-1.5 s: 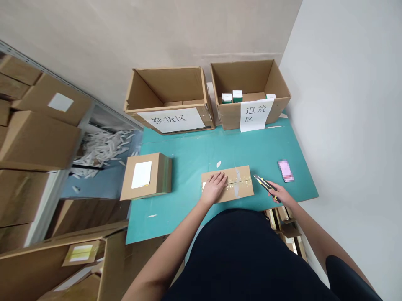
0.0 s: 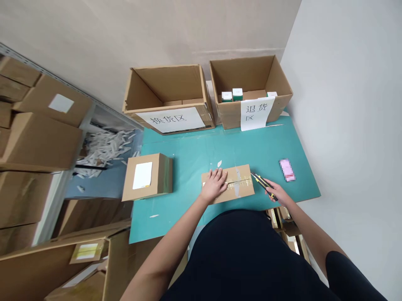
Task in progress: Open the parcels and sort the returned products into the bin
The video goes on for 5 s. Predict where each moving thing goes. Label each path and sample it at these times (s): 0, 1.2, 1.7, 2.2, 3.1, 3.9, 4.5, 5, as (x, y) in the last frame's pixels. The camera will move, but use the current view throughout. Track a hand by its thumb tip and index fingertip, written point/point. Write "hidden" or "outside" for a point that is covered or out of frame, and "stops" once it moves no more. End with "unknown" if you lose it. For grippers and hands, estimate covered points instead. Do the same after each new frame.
right hand: (265, 187)/(263, 178) (261, 186)/(260, 177) (263, 191)/(261, 181) (263, 197)/(261, 186) (267, 199)/(263, 188) stops

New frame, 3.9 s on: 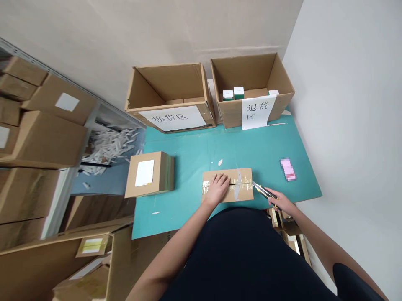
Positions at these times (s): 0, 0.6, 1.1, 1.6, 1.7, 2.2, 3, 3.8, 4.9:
taped rectangular cardboard parcel: (228, 186) (228, 185) (228, 186) (228, 186) (227, 184) (227, 184) (228, 179) (229, 177) (233, 174)
yellow and black utility knife: (266, 193) (266, 192) (266, 192) (264, 193) (264, 199) (271, 191) (257, 159) (253, 167) (247, 143)
left hand: (226, 185)/(232, 179) (236, 201)/(234, 186) (235, 201)/(235, 185) (235, 200)/(234, 185) (234, 199)/(234, 183) (234, 200)/(234, 183) (229, 194)/(234, 180) (225, 188)/(218, 178) (225, 198)/(228, 181)
right hand: (267, 199)/(264, 187) (267, 197)/(264, 186) (268, 197)/(264, 186) (265, 199)/(262, 188) (264, 203)/(261, 192) (273, 197)/(271, 186) (257, 165)/(256, 162) (253, 173)/(253, 170) (246, 148)/(247, 146)

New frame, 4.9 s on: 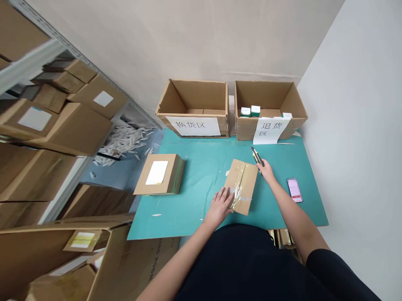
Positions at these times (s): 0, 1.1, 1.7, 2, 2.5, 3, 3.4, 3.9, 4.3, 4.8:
yellow and black utility knife: (258, 158) (277, 192) (279, 199) (279, 197) (279, 196) (279, 199) (279, 202) stops
left hand: (230, 211)/(235, 194) (238, 194)/(242, 181) (238, 189)/(242, 177) (238, 189)/(243, 175) (240, 187)/(243, 183) (239, 189)/(243, 184) (239, 190)/(243, 185) (239, 191)/(244, 185) (239, 190)/(243, 186) (247, 207)/(246, 192)
right hand: (257, 163)/(257, 161) (274, 195)/(274, 192) (277, 204)/(275, 197) (277, 203)/(275, 197) (276, 201)/(274, 193) (275, 202)/(274, 191) (277, 206)/(274, 195) (278, 209)/(274, 197) stops

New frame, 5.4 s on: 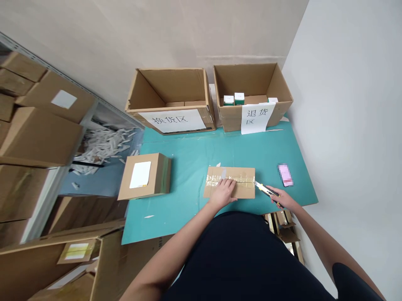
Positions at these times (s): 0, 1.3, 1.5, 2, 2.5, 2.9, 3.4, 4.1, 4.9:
yellow and black utility knife: (268, 192) (273, 183) (271, 181) (268, 181) (251, 200) stops
left hand: (236, 199)/(237, 182) (237, 196)/(236, 179) (238, 195)/(236, 178) (238, 197)/(237, 178) (238, 195)/(237, 179) (239, 194)/(237, 181) (236, 194)/(237, 182) (233, 195)/(237, 183) (234, 198)/(237, 198)
right hand: (269, 196)/(266, 185) (269, 188)/(272, 183) (268, 185)/(270, 181) (266, 185)/(271, 181) (243, 179)/(239, 171) (241, 181)/(237, 169) (241, 178)/(236, 169) (240, 175)/(236, 169) (238, 155)/(237, 155)

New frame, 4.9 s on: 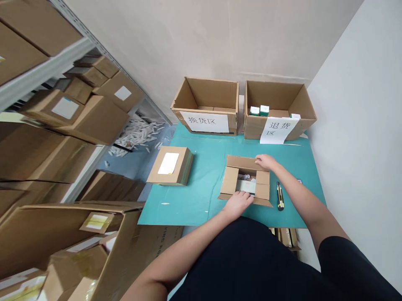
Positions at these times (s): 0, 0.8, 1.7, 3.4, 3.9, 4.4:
taped rectangular cardboard parcel: (246, 181) (247, 183) (247, 179) (248, 180) (246, 175) (247, 173)
green and white product box: (246, 186) (246, 186) (246, 186) (233, 179) (237, 169) (254, 169)
left hand: (248, 202)/(250, 203) (243, 186)/(245, 184) (225, 180)/(227, 177) (223, 190)/(223, 171) (223, 184)/(222, 166) (225, 175)/(225, 164)
right hand: (256, 162)/(255, 161) (255, 167)/(248, 161) (260, 187)/(262, 189) (241, 185)/(241, 179) (253, 180)/(250, 169) (264, 180)/(261, 162)

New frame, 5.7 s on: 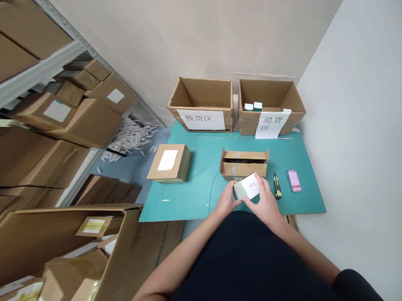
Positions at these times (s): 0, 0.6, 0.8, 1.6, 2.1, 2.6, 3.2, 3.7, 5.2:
green and white product box: (247, 187) (244, 190) (241, 187) (240, 185) (238, 189) stops
left hand: (242, 198)/(238, 181) (240, 202)/(241, 183) (239, 196)/(236, 183) (240, 194)/(238, 177) (240, 198)/(239, 181) (239, 198)/(238, 182) (242, 193)/(238, 181) (243, 192)/(239, 185) (233, 186)/(234, 185)
right hand: (246, 198)/(255, 172) (250, 198)/(239, 180) (247, 193)/(242, 174) (243, 191)/(239, 183) (242, 195)/(234, 185) (242, 189)/(233, 184) (248, 175)/(250, 173) (244, 189)/(239, 186) (242, 194)/(243, 194)

